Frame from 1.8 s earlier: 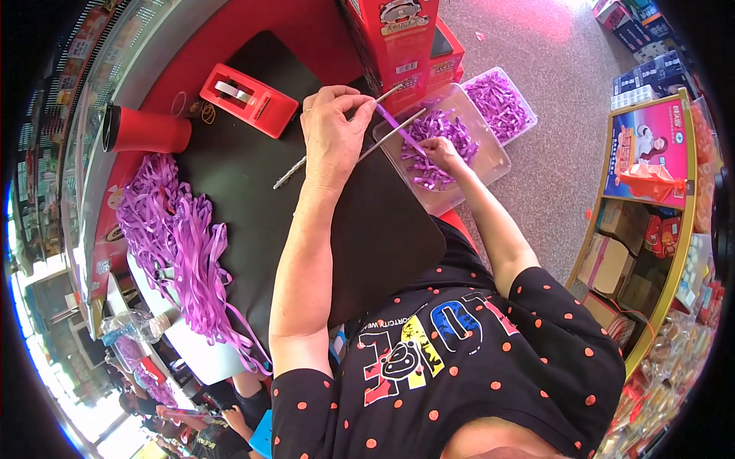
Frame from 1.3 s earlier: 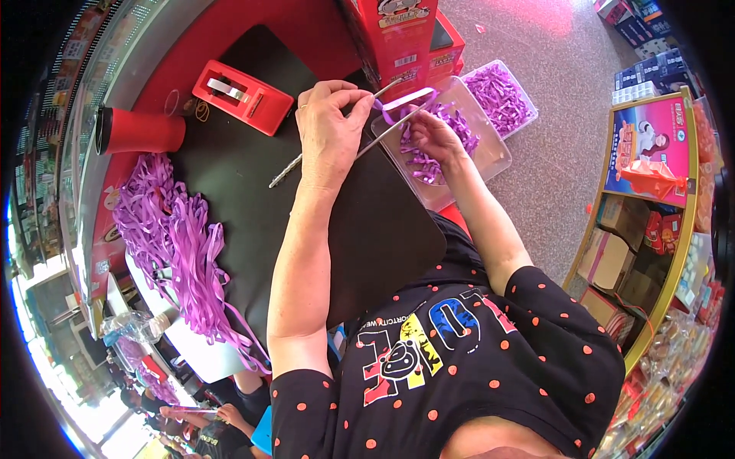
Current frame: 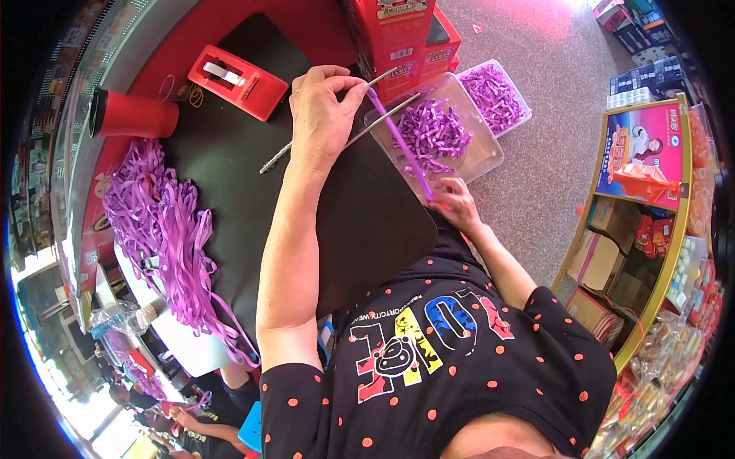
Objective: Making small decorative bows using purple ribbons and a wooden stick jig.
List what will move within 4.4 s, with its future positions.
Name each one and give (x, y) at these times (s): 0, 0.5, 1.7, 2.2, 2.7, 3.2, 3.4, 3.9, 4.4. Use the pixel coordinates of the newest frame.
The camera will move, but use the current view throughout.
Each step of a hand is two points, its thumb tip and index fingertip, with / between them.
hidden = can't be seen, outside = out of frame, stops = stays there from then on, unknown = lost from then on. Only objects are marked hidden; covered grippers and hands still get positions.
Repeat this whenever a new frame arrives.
purple ribbon: (401, 142) (423, 170) (321, 41) (388, 98) (399, 120) (413, 136) (418, 134) (381, 84) (386, 94)
left hand: (362, 86)/(358, 83) (362, 85)/(358, 79) (365, 87)/(365, 83) (362, 99)/(362, 86) (363, 99)/(365, 87) (364, 96)/(366, 83) (367, 95)/(368, 82) (365, 95)/(353, 64) (364, 95)/(325, 58)
right hand: (433, 207)/(434, 197) (467, 259)/(475, 255) outside (320, 9)/(309, 15) (439, 159)/(431, 141) (478, 194)/(474, 163) (485, 189)/(479, 158) outside (379, 37)/(360, 47)

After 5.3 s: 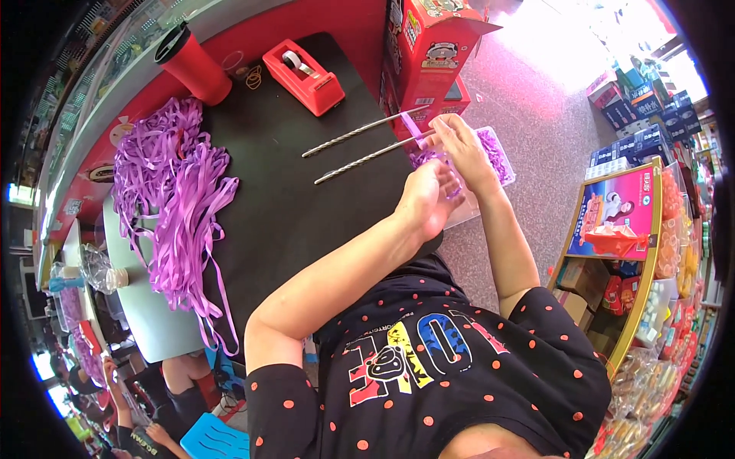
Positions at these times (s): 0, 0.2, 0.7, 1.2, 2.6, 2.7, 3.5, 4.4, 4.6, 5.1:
left hand: (442, 163)/(455, 166) (425, 135)/(446, 135) (420, 136)/(438, 133) (426, 133)/(437, 129) (436, 140)/(443, 135) (439, 141)/(442, 136) (450, 154)/(423, 136) (455, 154)/(432, 136) stops
right hand: (437, 123)/(432, 127) (440, 122)/(435, 125) (361, 58)/(360, 53) (319, 65)/(327, 70) (371, 88)/(374, 95) (379, 88)/(380, 97) (454, 159)/(453, 152) (422, 121)/(422, 125) (418, 125)/(418, 128) (415, 128)/(422, 122)

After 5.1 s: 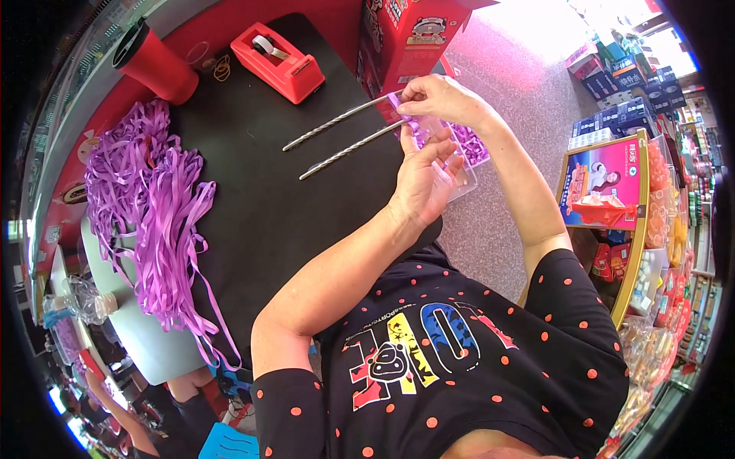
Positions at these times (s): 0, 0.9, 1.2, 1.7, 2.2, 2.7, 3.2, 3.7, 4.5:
left hand: (446, 139)/(417, 118) (441, 158)/(411, 132) (442, 158)/(414, 127) (438, 153)/(413, 115) (435, 153)/(415, 115) (426, 149)/(410, 120) (427, 150)/(413, 121) (438, 159)/(410, 112) (360, 195)/(366, 165)
right hand: (402, 109)/(407, 102) (399, 119)/(388, 127) (405, 108)/(398, 114) (415, 100)/(405, 112) (411, 101)/(406, 110) (392, 122)/(386, 128) (419, 107)/(423, 106) (406, 113)/(414, 109) (392, 82)/(391, 81)

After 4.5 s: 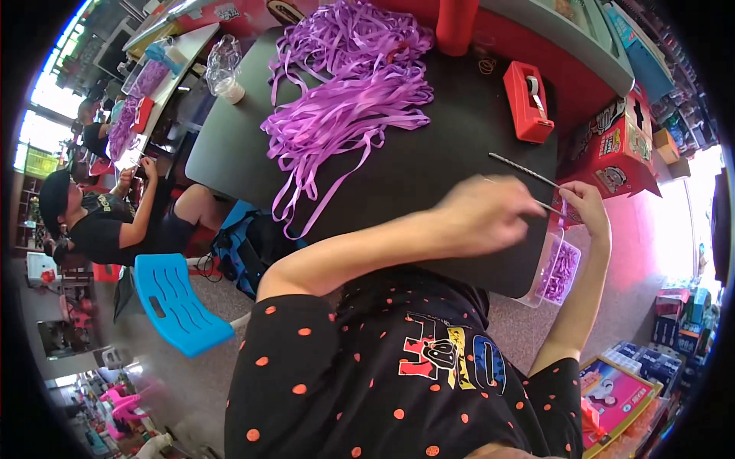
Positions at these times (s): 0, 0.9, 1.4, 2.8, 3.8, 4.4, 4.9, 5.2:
purple ribbon: hidden (547, 203) (558, 260) (553, 200) (531, 215) (536, 208) (525, 217) (525, 220)
left hand: (517, 224)/(534, 212) (553, 201)/(555, 200) (619, 223)/(610, 223) (558, 193)/(558, 189) stops
right hand: (567, 186)/(566, 185) (555, 231)/(559, 194) (611, 273)/(605, 270) (555, 207)/(548, 202) (513, 242)/(514, 239) (531, 231)/(532, 223) (501, 240)/(506, 238) (496, 254)/(498, 248)

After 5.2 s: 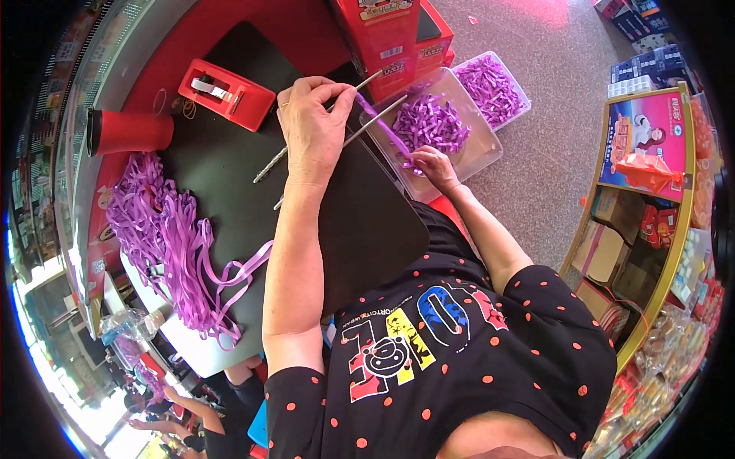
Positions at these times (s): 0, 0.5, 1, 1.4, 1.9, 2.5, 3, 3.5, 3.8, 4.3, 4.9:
purple ribbon: (385, 127) (393, 144) (410, 160) (435, 182) (311, 46) (389, 101) (399, 137) (368, 86) (371, 92) (381, 116) (371, 104)
left hand: (352, 93)/(347, 91) (349, 90)/(344, 89) (352, 86)/(344, 83) (351, 85)/(348, 83) (354, 89)/(351, 87) (353, 104)/(356, 90) (348, 103)/(348, 90) (351, 102)/(351, 87) (348, 102)/(328, 77) (362, 98)/(360, 86) (380, 118)/(404, 110)
right hand: (413, 163)/(410, 156) (433, 201)/(432, 194) (462, 237)/(460, 224) (510, 272)/(509, 253) outside (339, 54)/(328, 53) (474, 181)/(455, 160) outside (363, 27)/(345, 36) (414, 112)/(399, 116) (415, 96)/(405, 98)

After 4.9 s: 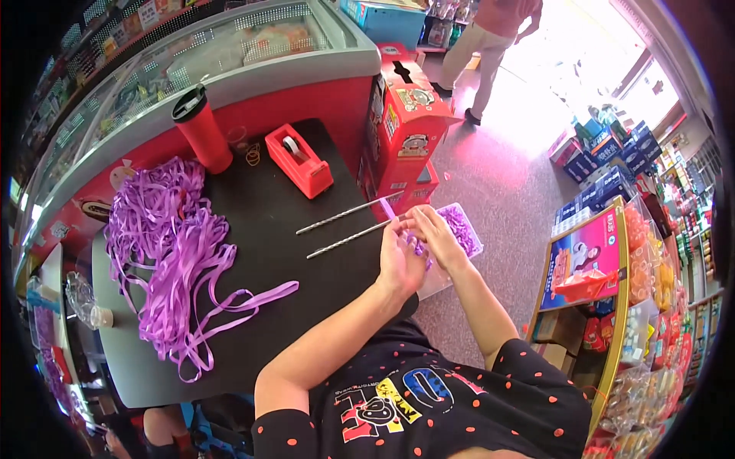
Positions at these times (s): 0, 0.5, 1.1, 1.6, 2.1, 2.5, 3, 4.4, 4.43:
right hand: (416, 211)/(408, 213) (416, 198)/(409, 195) (258, 242)/(255, 235) (325, 130)/(325, 130) (312, 147)/(320, 153) (321, 141)/(328, 147) (327, 164)/(331, 169) (428, 235)/(425, 227) (429, 234)/(425, 226)

